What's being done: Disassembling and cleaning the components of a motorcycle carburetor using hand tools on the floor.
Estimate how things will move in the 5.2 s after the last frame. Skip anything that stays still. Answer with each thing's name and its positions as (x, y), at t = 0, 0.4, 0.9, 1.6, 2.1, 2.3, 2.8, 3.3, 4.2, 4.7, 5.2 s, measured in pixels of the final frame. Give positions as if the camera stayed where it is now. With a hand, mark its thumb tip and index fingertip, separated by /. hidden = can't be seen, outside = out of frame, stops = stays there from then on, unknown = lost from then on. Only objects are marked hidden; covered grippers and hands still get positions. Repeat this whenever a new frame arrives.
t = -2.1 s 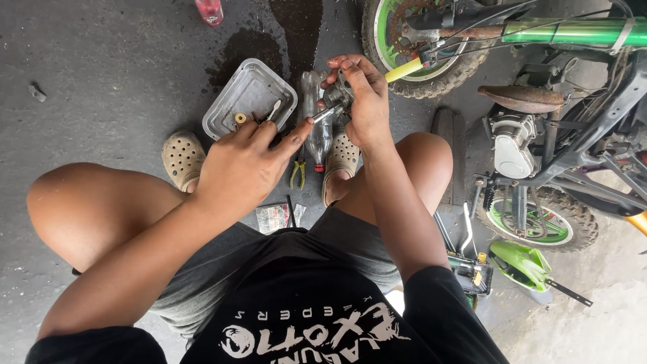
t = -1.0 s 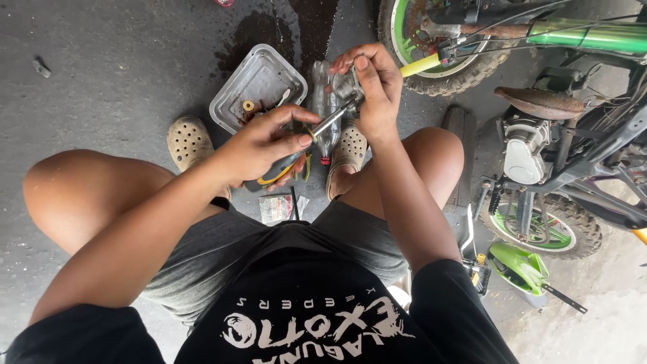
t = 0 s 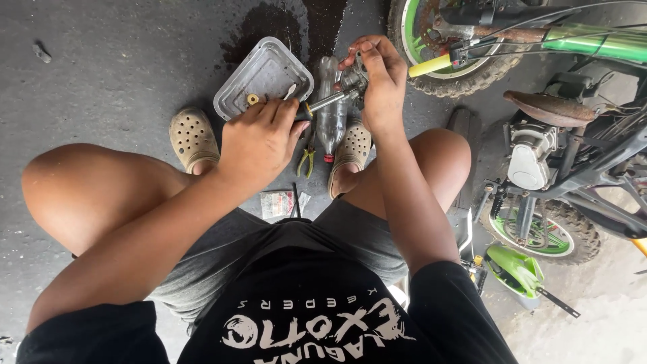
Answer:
metal carburetor body: (354, 78) (355, 81) (340, 88) (348, 83) (357, 84) (360, 79) (371, 78) (376, 70) (375, 73) (369, 80) (352, 76)
black and yellow screwdriver: (302, 111) (302, 129) (301, 139) (302, 124) (302, 121) (306, 115) (308, 116) (313, 108) (309, 119) (304, 112) (289, 105)
left hand: (304, 123)/(294, 106) (300, 156)/(293, 129) (310, 156)/(304, 120) (301, 153)/(284, 123) (294, 116)/(289, 125) (294, 148)/(280, 114) (294, 138)/(274, 107) (285, 103)/(285, 115) (289, 105)/(287, 131) (273, 97)/(268, 129) (252, 91)/(263, 113)
right hand: (364, 46)/(353, 55) (364, 49)/(353, 57) (345, 56)/(335, 62) (358, 49)/(341, 57) (365, 52)/(354, 58) (369, 47)/(361, 50) (378, 40)/(367, 45) (386, 38)/(373, 44) (391, 38)/(381, 42) (381, 43)/(366, 49) (367, 41)/(349, 48)

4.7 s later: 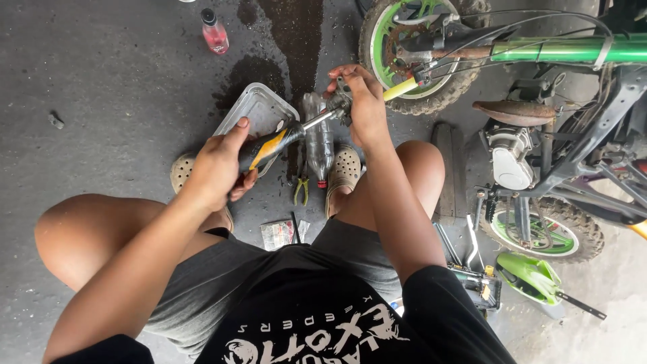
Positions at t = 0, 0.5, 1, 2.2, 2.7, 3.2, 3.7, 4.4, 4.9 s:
metal carburetor body: (342, 103) (328, 102) (328, 102) (303, 117) (298, 118) (290, 121) (288, 126) (310, 134) (313, 131)
black and yellow screwdriver: (286, 136) (273, 132) (275, 131) (271, 168) (261, 172) (247, 182) (275, 144) (255, 187) (287, 137)
left hand: (257, 126)/(256, 155) (239, 124)/(252, 142) (260, 141)/(254, 137) (296, 137)/(297, 144) (293, 134)/(291, 139) (280, 132)/(284, 124) (281, 147)/(286, 131) (289, 152)/(293, 135) (286, 145)/(290, 133)
right hand: (347, 71)/(335, 78) (335, 71)/(321, 79) (334, 75)/(319, 80) (308, 90)/(296, 92) (302, 90)/(286, 93) (287, 91)/(278, 94) (287, 94)/(282, 96) (323, 106)/(309, 122) (328, 108)/(310, 120)

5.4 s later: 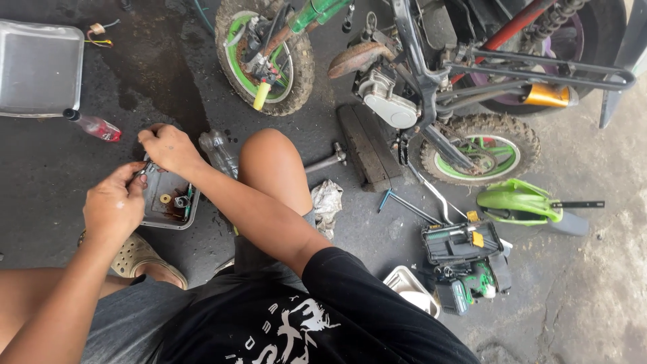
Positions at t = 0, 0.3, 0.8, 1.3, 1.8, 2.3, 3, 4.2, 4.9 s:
metal carburetor body: (150, 162) (144, 155) (141, 145) (137, 131) (141, 133) (125, 122) (131, 134) (115, 128) (116, 133)
black and yellow screwdriver: (139, 175) (134, 175) (138, 170) (135, 203) (133, 227) (79, 199) (100, 167) (103, 177) (119, 198)
left hand: (138, 178)/(144, 167) (142, 177)/(137, 162) (129, 174)/(142, 153) (137, 189)/(146, 174) (137, 207)/(139, 208) (91, 196)/(83, 174) (99, 183)/(100, 160) (116, 184)/(100, 177) (129, 168)/(124, 175)
right hand: (143, 132)/(142, 143) (134, 125)/(137, 136) (135, 123)/(123, 137) (130, 104)/(124, 122) (134, 115)/(126, 119) (114, 99)/(115, 109) (121, 118)/(116, 125) (103, 111)/(106, 118) (104, 114)/(104, 122)

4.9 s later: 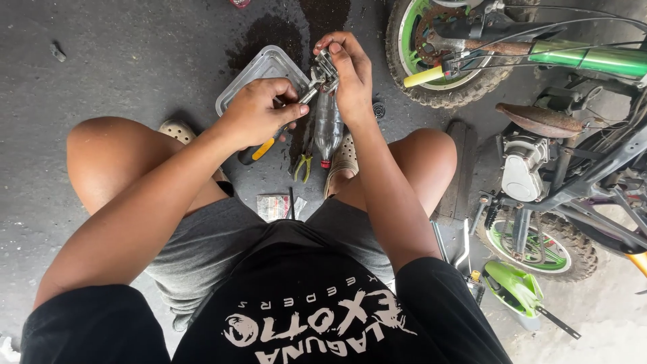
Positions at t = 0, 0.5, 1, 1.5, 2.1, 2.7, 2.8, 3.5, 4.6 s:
metal carburetor body: (326, 71) (303, 82) (288, 92) (320, 56) (329, 64) (317, 64) (319, 65) (319, 66) (279, 33)
black and yellow screwdriver: (278, 131) (250, 136) (266, 105) (299, 96) (287, 129) (278, 137) (273, 142) (294, 96) (268, 122)
left hand: (305, 108)/(296, 111) (289, 110)/(278, 105) (270, 113)/(262, 103) (314, 102)/(294, 88) (319, 98)/(314, 94) (306, 99)/(294, 91) (304, 100)/(294, 92) (314, 102)/(304, 56) (259, 28)/outside
right hand: (333, 46)/(321, 48) (305, 64)/(300, 59) (295, 73)/(291, 68) (327, 39)/(311, 13) (340, 41)/(326, 12) (331, 41)/(319, 15) (333, 38)/(320, 15) (336, 36)/(318, 24) unknown

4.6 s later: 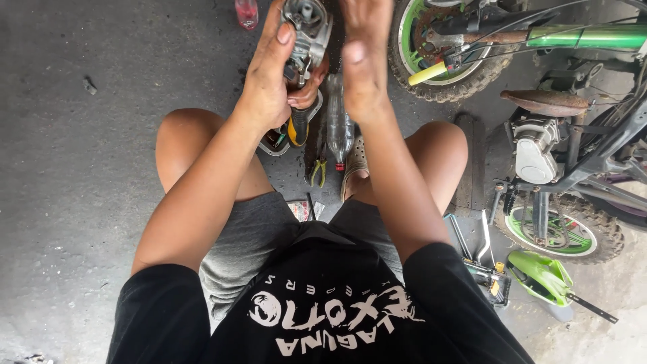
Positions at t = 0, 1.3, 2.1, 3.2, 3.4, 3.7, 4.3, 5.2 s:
metal carburetor body: (304, 35) (291, 27) (301, 38) (296, 39) (287, 34) (291, 48) (288, 53) (283, 104)
black and yellow screwdriver: (298, 116) (314, 106) (308, 112) (307, 114) (309, 116) (316, 130) (324, 136) (323, 139)
small metal bracket with holes: hidden (299, 60) (306, 68) (308, 69) (304, 67) (306, 73) (303, 81) (315, 91)
left hand: (290, 30)/outside (313, 78)/(290, 4) (321, 83)/(306, 15) (322, 92)/(296, 21) (318, 81)/(285, 18) (318, 77)/(291, 28) (309, 94)/(285, 40) (304, 100)/(313, 89)

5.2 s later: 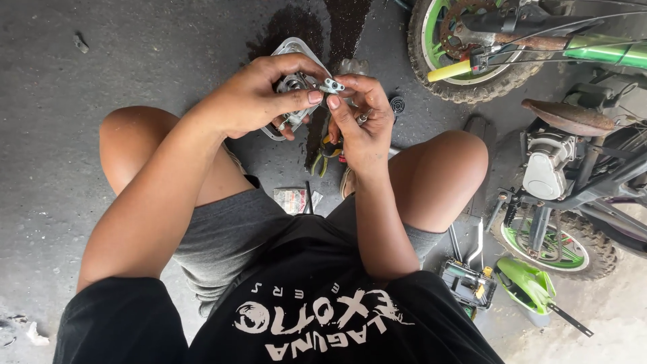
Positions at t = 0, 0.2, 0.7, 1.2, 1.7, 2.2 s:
black and yellow screwdriver: (335, 142) (333, 138) (355, 120) (352, 117) (344, 115) (347, 114)
small metal bracket with holes: (332, 87) (327, 87) (320, 89) (320, 85) (314, 92) (315, 93)
left hand: (319, 97)/(330, 84) (322, 94)/(330, 82) (321, 96)/(323, 83) (320, 93)/(319, 80) (312, 98)/(312, 89) (313, 101)/(313, 89)
right hand: (332, 99)/(339, 85) (327, 98)/(334, 84) (328, 100)/(331, 92) (326, 95)/(329, 89) (321, 101)/(322, 95) (319, 104)/(325, 89)

